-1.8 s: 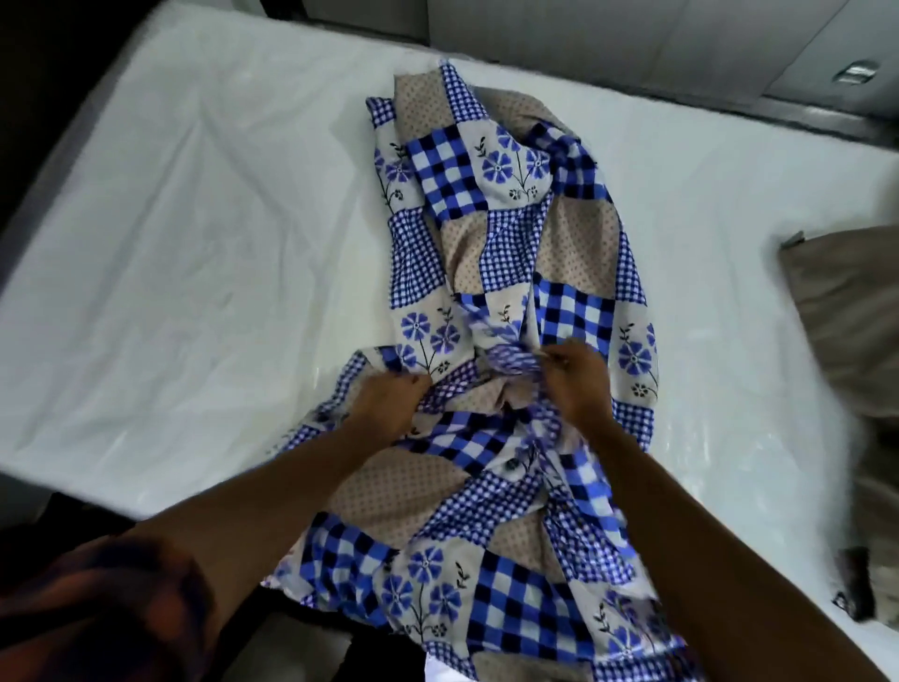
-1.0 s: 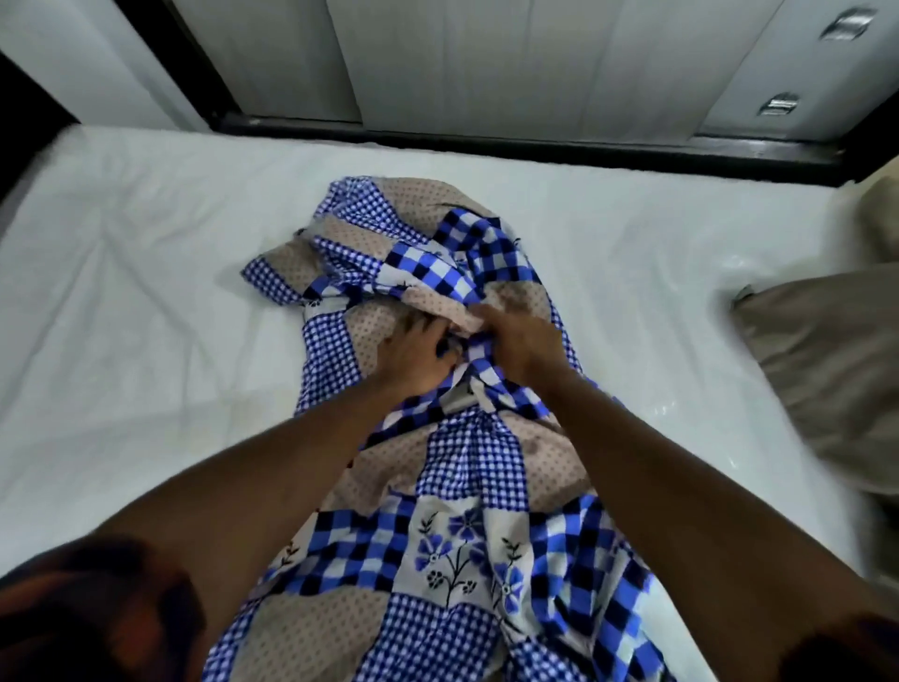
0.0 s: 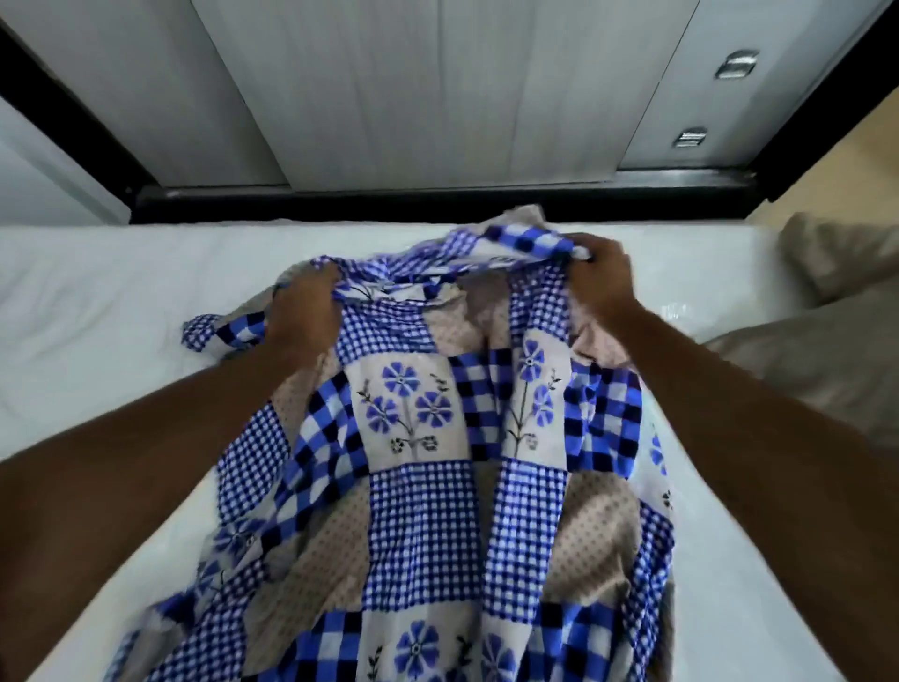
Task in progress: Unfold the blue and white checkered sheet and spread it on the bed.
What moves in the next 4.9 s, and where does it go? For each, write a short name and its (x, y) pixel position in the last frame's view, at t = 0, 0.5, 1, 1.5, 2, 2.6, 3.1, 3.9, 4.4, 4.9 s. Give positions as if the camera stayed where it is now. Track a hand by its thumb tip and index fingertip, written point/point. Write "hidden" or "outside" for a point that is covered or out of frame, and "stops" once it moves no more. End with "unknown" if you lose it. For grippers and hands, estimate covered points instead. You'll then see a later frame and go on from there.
blue and white checkered sheet: (442, 471) (421, 430) (427, 476) (459, 542) (477, 568) (464, 582) (491, 577) outside outside outside
left hand: (324, 299)/(331, 279) (409, 358)/(384, 312) (456, 453)/(426, 405) (517, 610)/(483, 537) outside/(478, 620) outside outside outside outside outside
right hand: (575, 261)/(559, 244) (573, 364)/(602, 335) (714, 459)/(705, 423) (692, 671)/(743, 625) outside outside outside outside/(46, 671) outside outside

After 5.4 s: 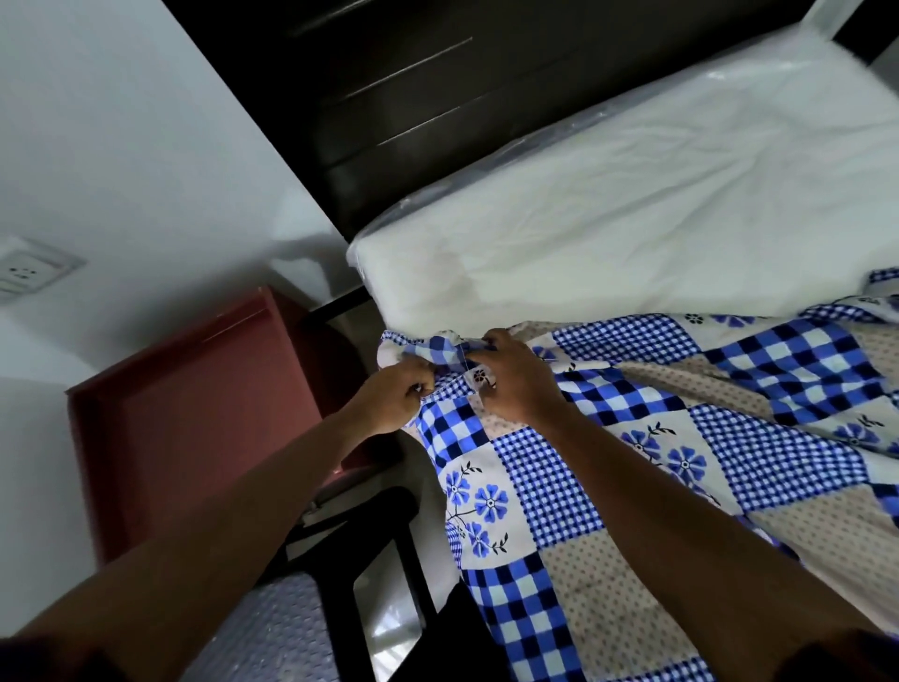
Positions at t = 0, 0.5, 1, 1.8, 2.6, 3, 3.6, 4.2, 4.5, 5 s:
blue and white checkered sheet: (667, 471) (681, 473) (703, 477) (707, 485) (696, 483) (711, 496) (740, 500) (668, 401) (570, 313) (534, 298)
left hand: (403, 396)/(421, 399) (427, 404)/(431, 403) (464, 377)/(456, 336) (449, 371)/(447, 364) (457, 353)/(459, 330) (499, 382)/(501, 315) (514, 390)/(504, 405) (457, 290)/(437, 286) (374, 208)/(379, 204) (361, 194)/(366, 179)
right hand: (481, 389)/(466, 355) (500, 418)/(503, 410) (512, 388)/(511, 391) (630, 378)/(643, 373) (578, 345)/(574, 339) (574, 386)/(573, 360) (613, 361)/(611, 361) (594, 217)/(594, 216) (527, 151)/(529, 147) (499, 140)/(498, 152)

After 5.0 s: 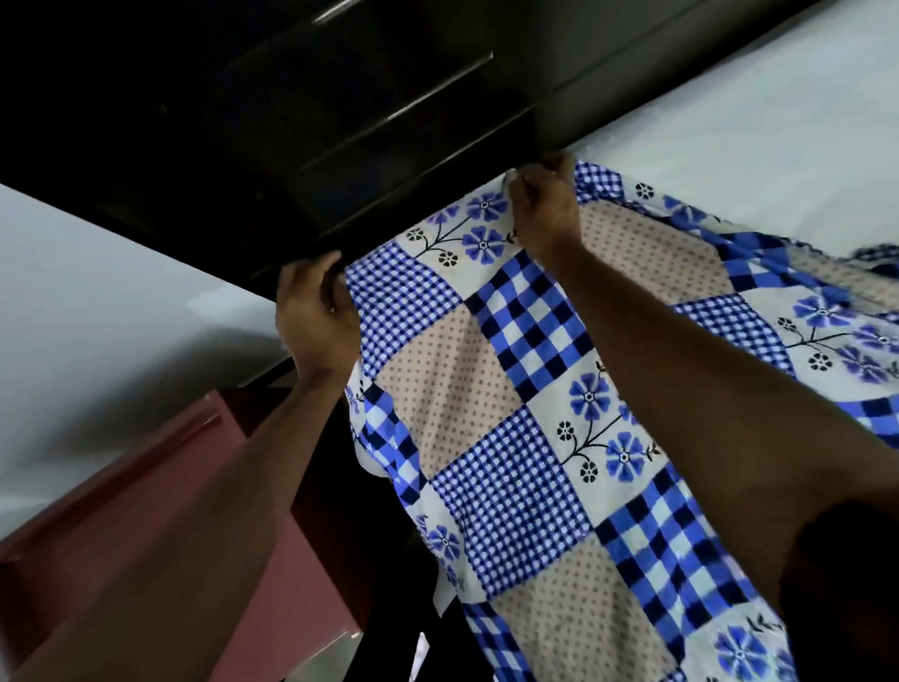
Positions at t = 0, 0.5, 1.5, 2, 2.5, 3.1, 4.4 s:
blue and white checkered sheet: (590, 408) (621, 419) (810, 469) outside (855, 527) outside outside
left hand: (331, 285)/(334, 259) (388, 314)/(390, 310) (657, 226)/(652, 230) (721, 210)/(732, 155) (862, 398)/(857, 374) outside outside
right hand: (514, 179)/(511, 190) (593, 256)/(602, 197) (749, 303)/(742, 293) outside outside outside outside

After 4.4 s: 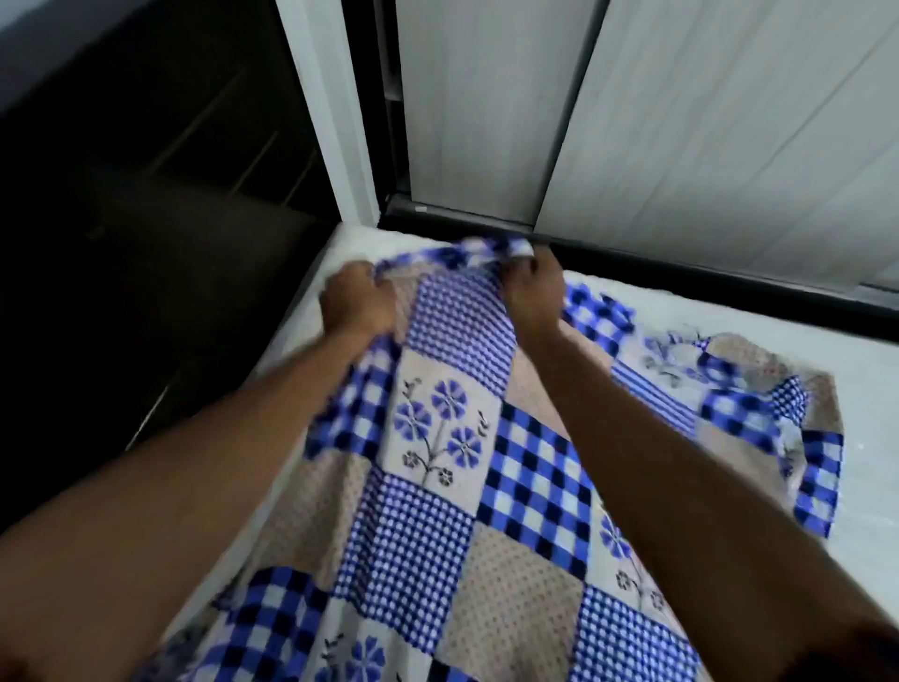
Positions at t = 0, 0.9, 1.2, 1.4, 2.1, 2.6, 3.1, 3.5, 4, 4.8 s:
blue and white checkered sheet: (485, 478) (437, 420) (420, 406) (407, 386) (424, 485) (480, 626) (451, 573) (341, 541) (316, 492) (320, 576)
left hand: (381, 277)/(376, 283) (352, 340)/(346, 347) (300, 218)/(300, 229) (321, 223)/(302, 217) (531, 594)/(514, 605) outside outside outside outside outside
right hand: (518, 255)/(509, 268) (479, 320)/(481, 321) (459, 231)/(462, 231) (436, 257)/(426, 232) (659, 550)/(669, 563) outside (613, 548)/(603, 537) (469, 363)/(462, 361) (420, 582)/(415, 555) (354, 670)/(359, 672)

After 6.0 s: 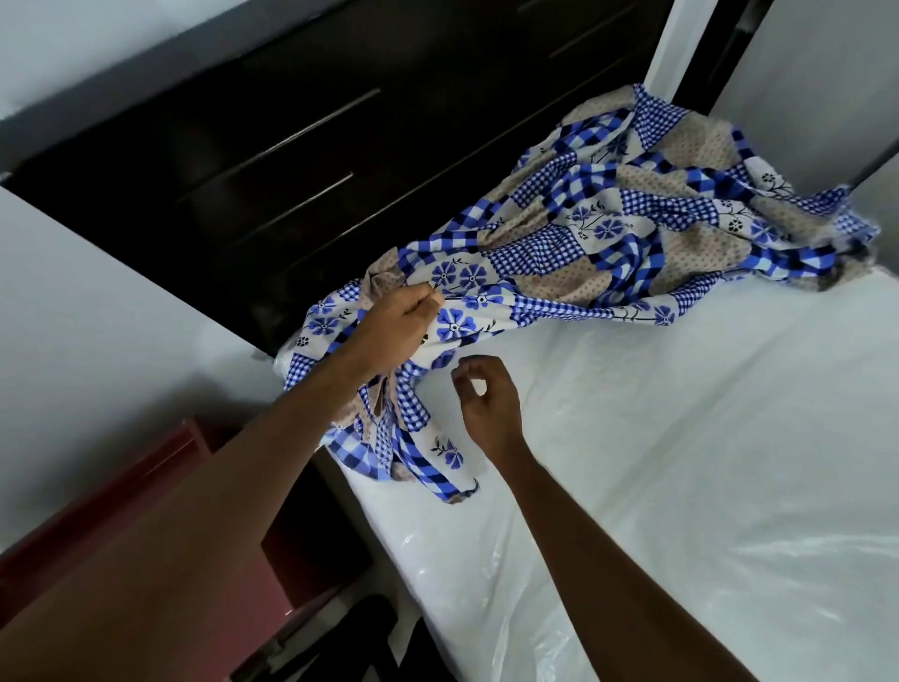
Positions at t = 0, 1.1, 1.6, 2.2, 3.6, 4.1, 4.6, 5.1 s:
blue and white checkered sheet: (541, 253) (553, 303) (550, 284) (532, 251) (523, 261) (540, 272) (555, 270) (579, 325)
left hand: (436, 295)/(428, 323) (416, 435)/(407, 419) (308, 355)/(311, 354) (373, 390)/(356, 386) (299, 259)/(296, 263) (473, 463)/(470, 427) (435, 399)/(430, 415) (428, 594)/(428, 602)
right hand: (457, 376)/(456, 369) (439, 417)/(439, 421) (472, 378)/(474, 386) (403, 299)/(397, 296) (397, 244)/(402, 252) (511, 398)/(497, 351) (512, 339)/(510, 343) (529, 469)/(534, 471)

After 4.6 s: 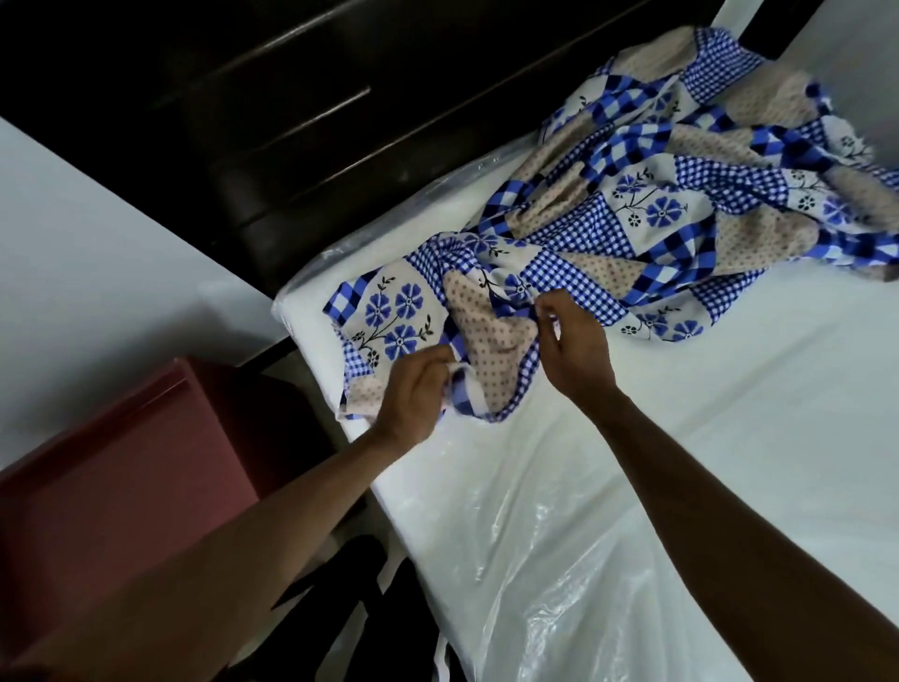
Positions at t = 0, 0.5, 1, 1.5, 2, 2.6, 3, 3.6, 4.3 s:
blue and white checkered sheet: (604, 232) (627, 302) (666, 335) (633, 356) (650, 366) (643, 358) (651, 353) (645, 331) (650, 339)
left hand: (449, 369)/(443, 387) (428, 572)/(428, 578) (544, 502)/(552, 499) (494, 642)/(479, 631) (729, 506)/(742, 459) (670, 268)/(660, 268) (641, 269)/(648, 228) (748, 291)/(738, 290) (642, 272)/(628, 272)
right hand: (542, 307)/(537, 310) (550, 457)/(552, 457) (561, 513)/(569, 487) (680, 514)/(696, 512) (671, 567)/(652, 541) (757, 495)/(751, 483) (808, 499)/(806, 489) (795, 389)/(781, 393) (709, 417)/(713, 442)

